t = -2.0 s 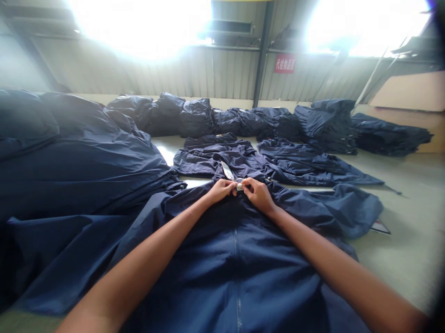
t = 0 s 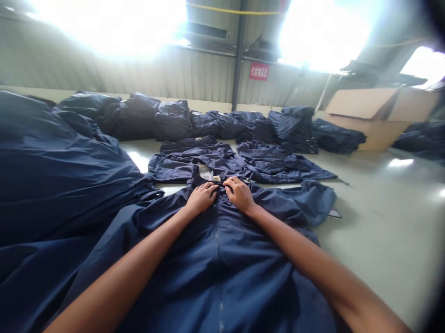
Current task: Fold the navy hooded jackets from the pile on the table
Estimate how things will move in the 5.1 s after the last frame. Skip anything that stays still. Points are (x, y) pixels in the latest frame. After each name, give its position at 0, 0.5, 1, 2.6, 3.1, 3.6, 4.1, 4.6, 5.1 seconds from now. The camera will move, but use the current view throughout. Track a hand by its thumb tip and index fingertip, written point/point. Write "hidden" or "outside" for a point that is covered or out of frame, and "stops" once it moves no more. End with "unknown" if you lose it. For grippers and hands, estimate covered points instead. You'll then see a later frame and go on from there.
navy hooded jacket: (218, 254) (222, 248) (225, 241) (249, 230) (243, 255) (234, 271) (232, 266) (230, 277) (229, 291)
left hand: (217, 193)/(219, 187) (216, 192)/(220, 187) (215, 192)/(219, 186) (285, 190)/(291, 194) unknown
right hand: (227, 187)/(222, 185) (334, 183)/(333, 184) (340, 174)/(337, 173) (374, 155)/(373, 153) (286, 301)/(268, 265) (290, 214)/(279, 202) (273, 203)/(268, 193) (258, 210)/(256, 198) (261, 214)/(255, 201)

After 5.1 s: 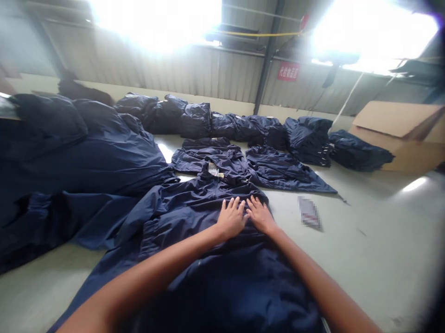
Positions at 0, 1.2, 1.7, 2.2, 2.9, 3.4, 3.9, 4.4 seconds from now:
navy hooded jacket: (212, 254) (206, 253) (202, 243) (198, 237) (192, 247) (208, 252) (199, 251) (204, 255)
right hand: (248, 209)/(247, 199) (165, 234)/(157, 221) (151, 229)/(152, 214) (139, 216)/(143, 204) (260, 202)/(257, 197) (236, 248)/(237, 230) (200, 218)/(205, 202) (224, 237)/(229, 220)

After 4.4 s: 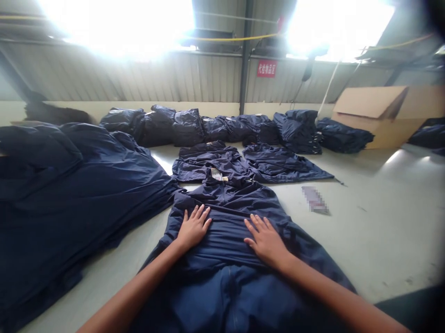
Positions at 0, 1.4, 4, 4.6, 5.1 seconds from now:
navy hooded jacket: (228, 259) (228, 249) (209, 163) (206, 158) (208, 158)
left hand: (209, 220)/(211, 208) (185, 212)/(187, 191) (178, 178)/(185, 173) (193, 176)/(195, 170) (137, 218)/(138, 201)
right hand: (244, 237)/(244, 220) (264, 218)/(258, 211) (244, 169)/(241, 169) (229, 171)/(227, 169) (180, 194)/(168, 189)

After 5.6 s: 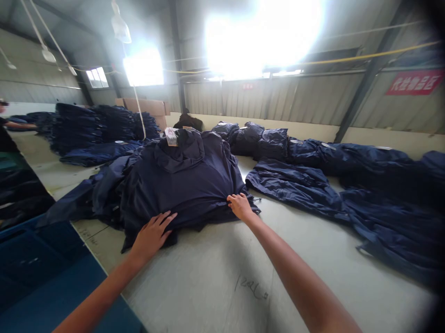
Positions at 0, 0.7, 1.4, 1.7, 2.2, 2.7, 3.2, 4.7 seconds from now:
navy hooded jacket: (186, 183) (227, 213) (319, 309) (307, 319) (308, 319) (309, 297) (311, 296) (312, 310)
left hand: (168, 228)/(176, 214) (185, 232)/(202, 212) (225, 290)/(247, 272) (277, 262)/(284, 243) (296, 243)/(302, 236) (335, 269)/(334, 253) (334, 271)/(335, 255) (334, 267)/(356, 265)
right hand: (231, 204)/(228, 202) (293, 261)/(278, 243) outside (372, 313)/(361, 282) (354, 288)/(347, 270) (342, 268)/(337, 254) (342, 271)/(337, 257) (357, 298)/(338, 281)

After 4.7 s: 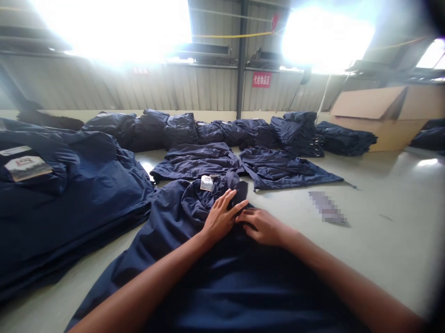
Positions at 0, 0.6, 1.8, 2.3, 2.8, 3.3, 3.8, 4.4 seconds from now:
navy hooded jacket: (219, 264) (220, 263) (229, 269) (231, 270) (224, 269) (228, 266) stops
left hand: (234, 214)/(244, 203) (232, 213)/(232, 202) (232, 217)/(241, 215) (237, 214)/(245, 205) (236, 212)/(244, 197) (234, 215)/(243, 206) (233, 216)/(248, 201) (233, 218)/(247, 211)
right hand: (246, 226)/(234, 223) (247, 216)/(244, 203) (254, 212)/(250, 202) (276, 197)/(274, 192) (255, 213)/(248, 210) (252, 211)/(251, 209) (259, 212)/(253, 204) (258, 210)/(255, 204)

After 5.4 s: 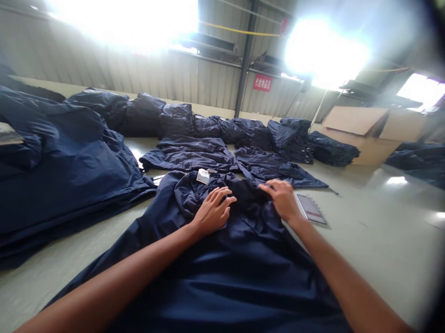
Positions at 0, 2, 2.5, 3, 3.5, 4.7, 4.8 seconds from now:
left hand: (228, 208)/(236, 201) (191, 209)/(191, 217) (190, 200)/(190, 201) (195, 225)/(201, 224) (182, 207)/(182, 206) (148, 183)/(161, 174) (148, 180)/(161, 172)

